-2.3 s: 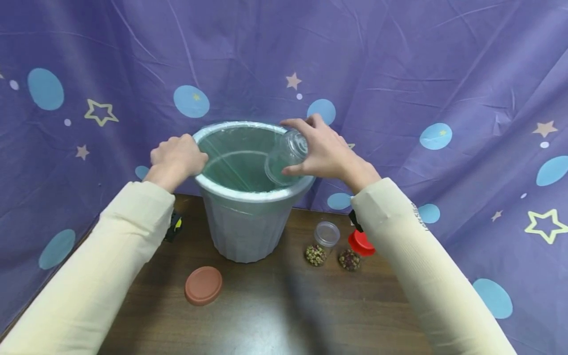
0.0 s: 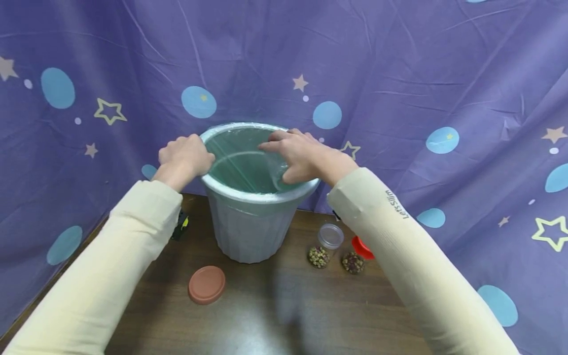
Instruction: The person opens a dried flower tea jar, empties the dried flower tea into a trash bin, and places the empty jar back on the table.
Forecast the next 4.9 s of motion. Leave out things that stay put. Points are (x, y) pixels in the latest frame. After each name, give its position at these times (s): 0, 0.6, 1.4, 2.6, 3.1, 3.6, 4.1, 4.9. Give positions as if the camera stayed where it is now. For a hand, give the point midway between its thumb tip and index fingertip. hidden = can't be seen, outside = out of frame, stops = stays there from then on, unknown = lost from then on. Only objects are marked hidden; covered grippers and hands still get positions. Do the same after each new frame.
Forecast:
wide empty clear jar: (287, 170) (298, 155) (318, 154) (343, 167) (375, 171) (381, 202) (372, 239) (356, 265)
right hand: (268, 159) (292, 147) (323, 156) (331, 162) (363, 166) (371, 194) (364, 231) (347, 259)

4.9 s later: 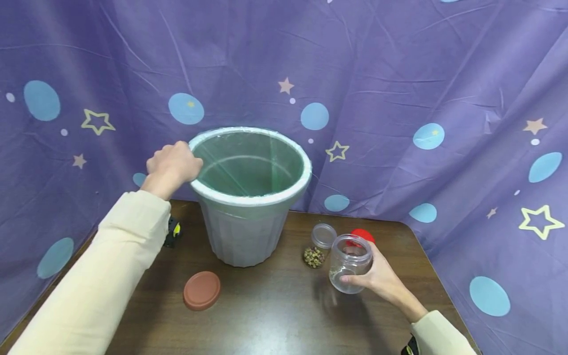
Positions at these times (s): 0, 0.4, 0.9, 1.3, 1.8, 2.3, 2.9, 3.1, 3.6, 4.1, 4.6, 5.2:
wide empty clear jar: (350, 263) (343, 272) (339, 283) (340, 284) (344, 287) stops
left hand: (184, 161) (185, 161) (185, 162) (185, 161) (184, 161) (183, 160) (187, 156) (189, 155) (182, 154) (172, 168) (173, 203) (181, 243)
right hand: (340, 257) (333, 267) (333, 276) (333, 278) (337, 287) (340, 292) (344, 291) (348, 290) (351, 281) (360, 256) (353, 244) (348, 237)

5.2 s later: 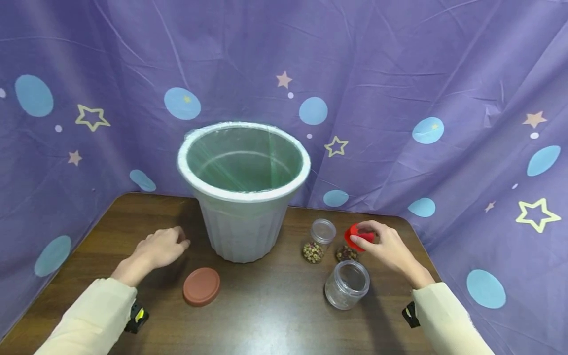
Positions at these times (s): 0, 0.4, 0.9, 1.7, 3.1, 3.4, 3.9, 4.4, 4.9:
small clear jar of dried flower buds: (317, 246) (317, 246) (317, 246) (314, 248) (308, 246) (307, 246) (305, 251) (297, 258) (296, 260)
clear round jar lid: (323, 231) (323, 231) (323, 231) (319, 233) (303, 239) (302, 240) (297, 245) (287, 253) (284, 256)
left hand: (179, 240) (193, 251) (220, 258) (256, 267) (266, 254) (267, 253) (268, 252) (279, 256) (276, 260)
right hand: (347, 233) (342, 229) (326, 227) (311, 237) (303, 242) (301, 243) (298, 250) (289, 257) (288, 261)

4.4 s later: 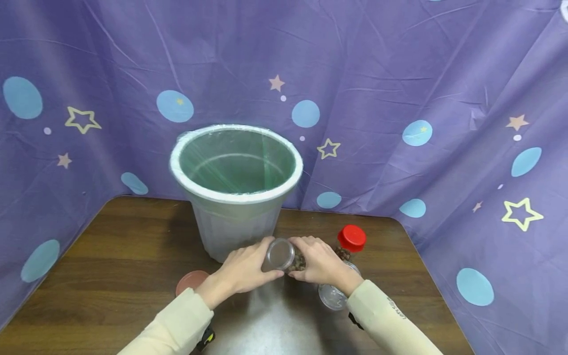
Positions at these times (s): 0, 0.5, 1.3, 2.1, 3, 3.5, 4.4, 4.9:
left hand: (273, 257) (270, 261) (267, 257) (276, 261) (272, 241) (278, 258) (275, 263) (275, 258)
right hand: (282, 258) (282, 262) (281, 267) (279, 274) (281, 257) (288, 261) stops

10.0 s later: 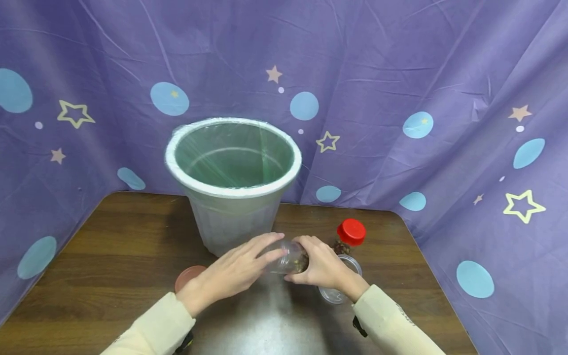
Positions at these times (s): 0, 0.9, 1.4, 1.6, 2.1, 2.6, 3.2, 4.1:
small clear jar of dried flower buds: (296, 258) (295, 258) (298, 255) (299, 252) stops
clear round jar lid: (277, 254) (274, 254) (271, 253) (267, 254) (263, 257) (255, 262) (250, 267) (245, 274)
left hand: (269, 261) (271, 250) (269, 250) (268, 251) (263, 256) (256, 261) (252, 265) (246, 272)
right hand: (282, 261) (282, 262) (288, 259) (290, 257) (294, 254) stops

